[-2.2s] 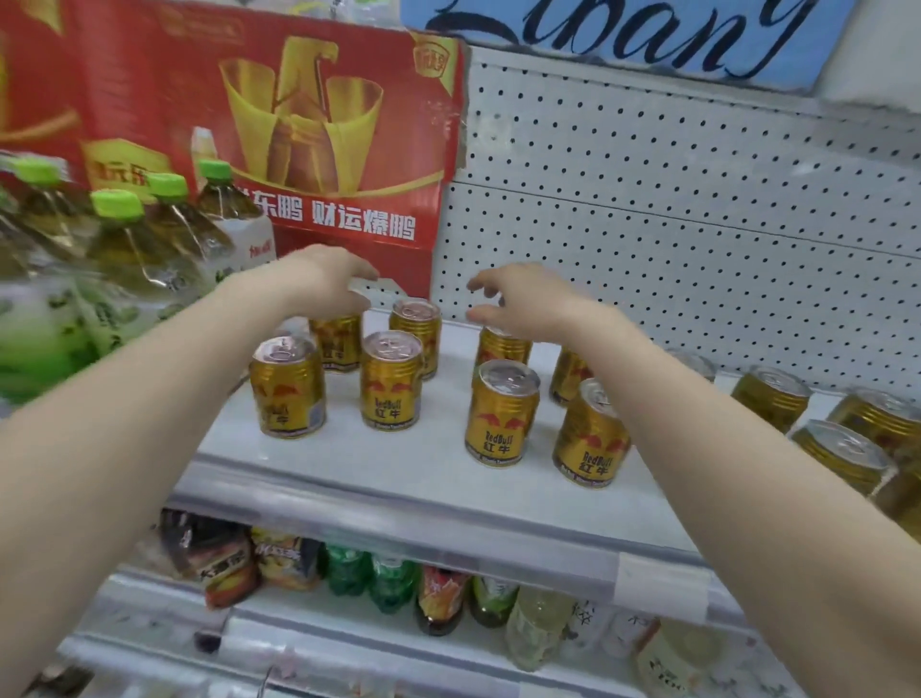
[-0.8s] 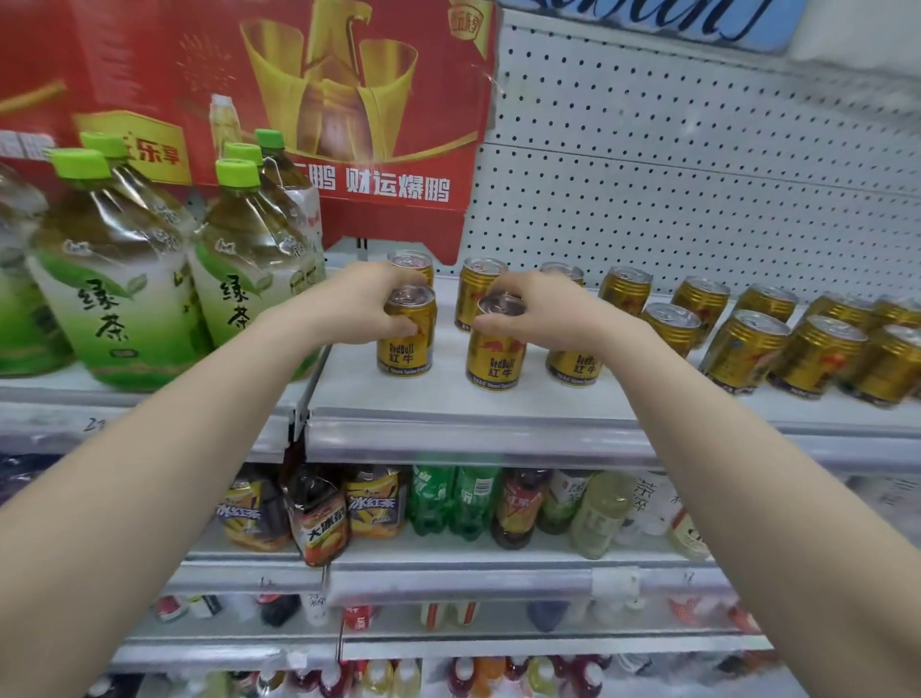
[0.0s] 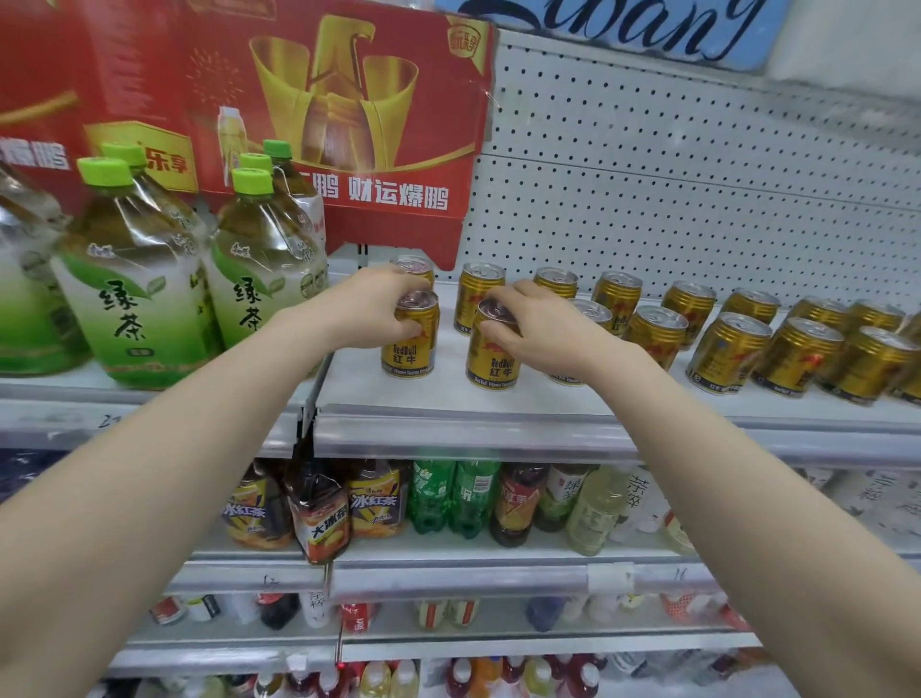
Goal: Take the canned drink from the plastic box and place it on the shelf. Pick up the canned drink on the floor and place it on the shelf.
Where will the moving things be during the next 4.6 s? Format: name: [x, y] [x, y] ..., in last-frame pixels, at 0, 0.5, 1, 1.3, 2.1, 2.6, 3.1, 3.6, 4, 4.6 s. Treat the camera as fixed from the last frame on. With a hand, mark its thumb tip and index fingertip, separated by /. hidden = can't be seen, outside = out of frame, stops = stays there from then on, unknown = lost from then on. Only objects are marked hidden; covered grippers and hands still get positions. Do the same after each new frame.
left hand: [423, 326]/[432, 277] [384, 452]/[379, 402] outside outside outside outside outside outside outside/[895, 635] outside
right hand: [482, 320]/[487, 296] [487, 455]/[483, 391] outside outside outside outside outside outside outside outside

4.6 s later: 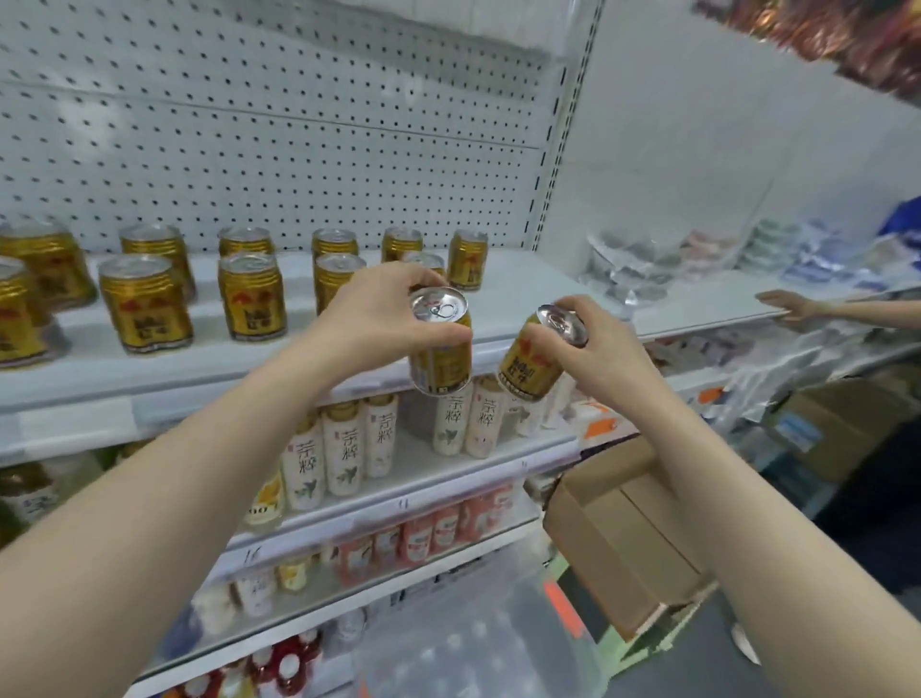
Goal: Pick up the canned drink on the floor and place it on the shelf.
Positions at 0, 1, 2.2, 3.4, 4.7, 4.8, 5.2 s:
gold Red Bull can: [440, 341] [500, 286] [488, 286] hidden hidden hidden hidden
gold Red Bull can: [540, 354] [511, 263] [517, 253] stops
left hand: [476, 331]/[451, 288] [535, 270]/[497, 247] [444, 273]/[428, 246] outside outside outside outside
right hand: [530, 324]/[550, 304] [523, 246]/[512, 233] [481, 263]/[488, 242] [137, 636]/[138, 569] outside outside outside

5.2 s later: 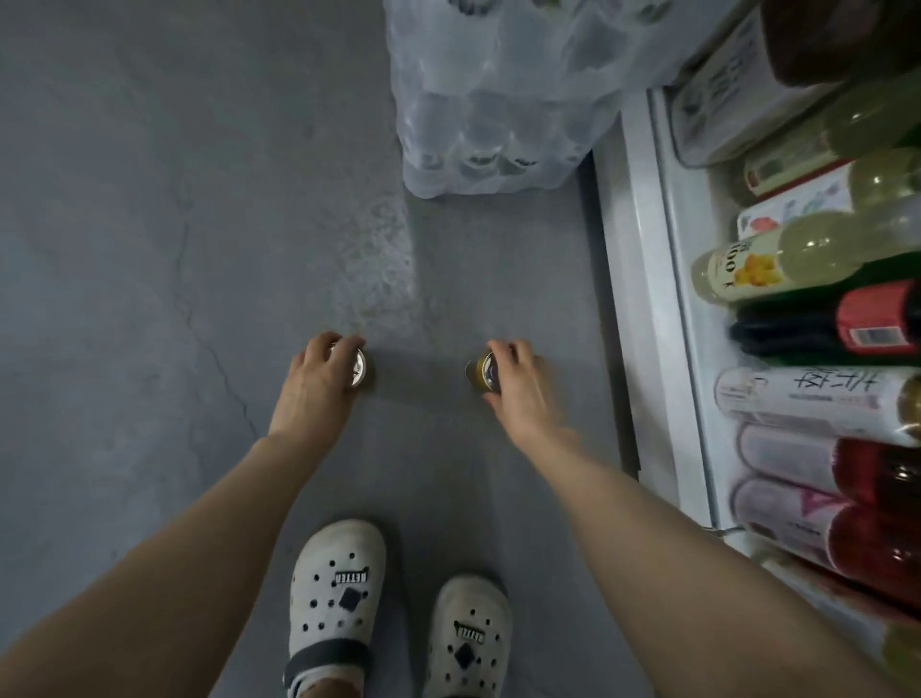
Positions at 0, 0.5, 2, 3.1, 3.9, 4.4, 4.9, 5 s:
gold Red Bull can: [355, 368] [489, 557] hidden hidden hidden hidden hidden hidden
gold Red Bull can: [485, 371] [789, 530] hidden hidden hidden hidden hidden hidden
left hand: [345, 393]/[356, 345] [507, 606]/[450, 408] unknown
right hand: [490, 397]/[491, 347] [736, 614]/[841, 432] unknown

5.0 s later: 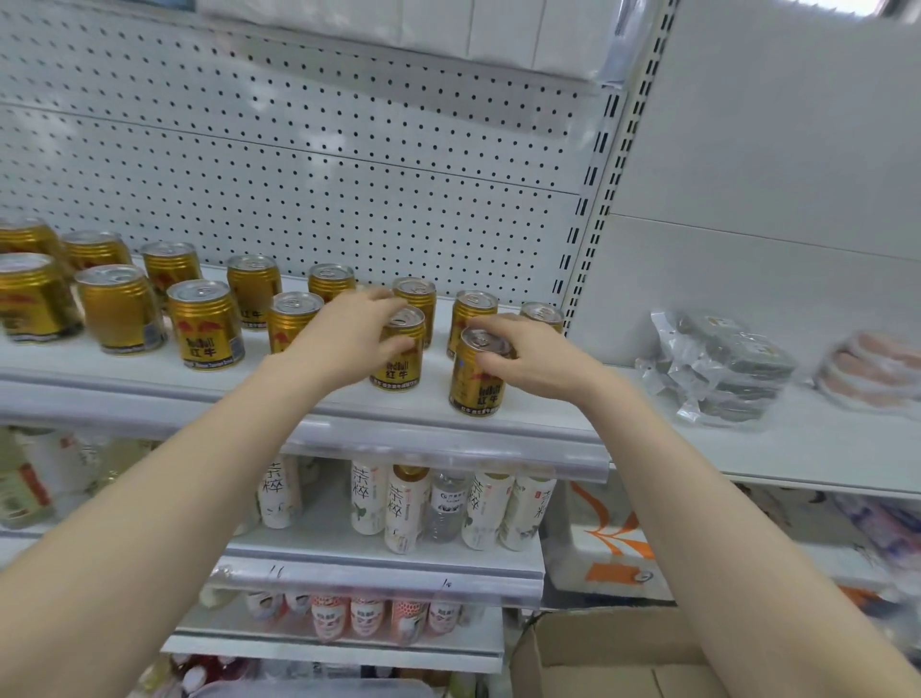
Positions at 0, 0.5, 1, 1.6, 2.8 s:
gold Red Bull can: [399, 350] [396, 350] [389, 320] [389, 320] [394, 357]
gold Red Bull can: [541, 318] [541, 318] [534, 341] [545, 368] [562, 350]
left hand: [414, 338]/[404, 296] [401, 341]/[405, 303] [492, 354]/[490, 308] [474, 355]/[478, 299] [412, 350]/[412, 295]
right hand: [482, 351]/[468, 319] [458, 339]/[469, 307] [526, 321]/[530, 299] [531, 340]/[543, 319] [460, 349]/[470, 315]

